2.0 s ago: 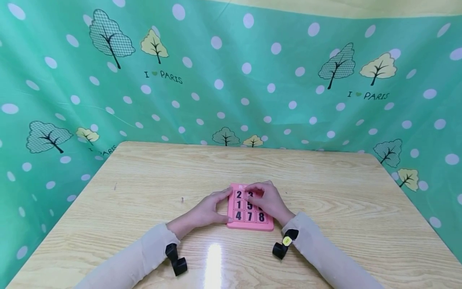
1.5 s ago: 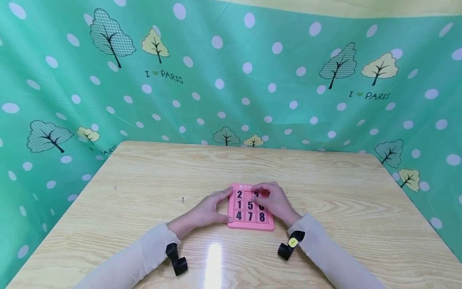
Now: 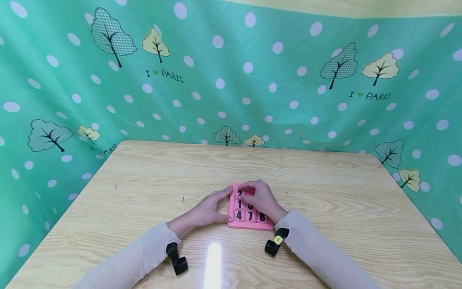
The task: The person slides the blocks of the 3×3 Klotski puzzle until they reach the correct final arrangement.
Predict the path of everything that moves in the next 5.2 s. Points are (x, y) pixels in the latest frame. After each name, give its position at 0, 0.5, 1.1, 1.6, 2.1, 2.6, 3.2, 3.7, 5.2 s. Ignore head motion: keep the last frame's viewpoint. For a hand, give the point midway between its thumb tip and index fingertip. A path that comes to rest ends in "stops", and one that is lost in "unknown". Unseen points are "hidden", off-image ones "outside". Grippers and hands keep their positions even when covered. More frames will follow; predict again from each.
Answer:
pink number 2 tile: (240, 193) (240, 194) (240, 194) (247, 194) (250, 195) hidden hidden (251, 195) (251, 195)
right hand: (235, 194) (231, 194) (231, 193) (240, 194) (243, 195) (242, 204) (241, 201) (241, 195) (242, 218)

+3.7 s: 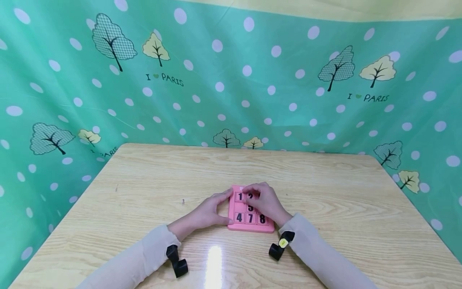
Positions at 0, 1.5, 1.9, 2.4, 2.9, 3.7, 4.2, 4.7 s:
pink number 4 tile: (239, 218) (239, 217) (239, 215) (239, 207) stops
right hand: (240, 197) (241, 219) (240, 218) (240, 209) (244, 212) (255, 221) (251, 221) (245, 220)

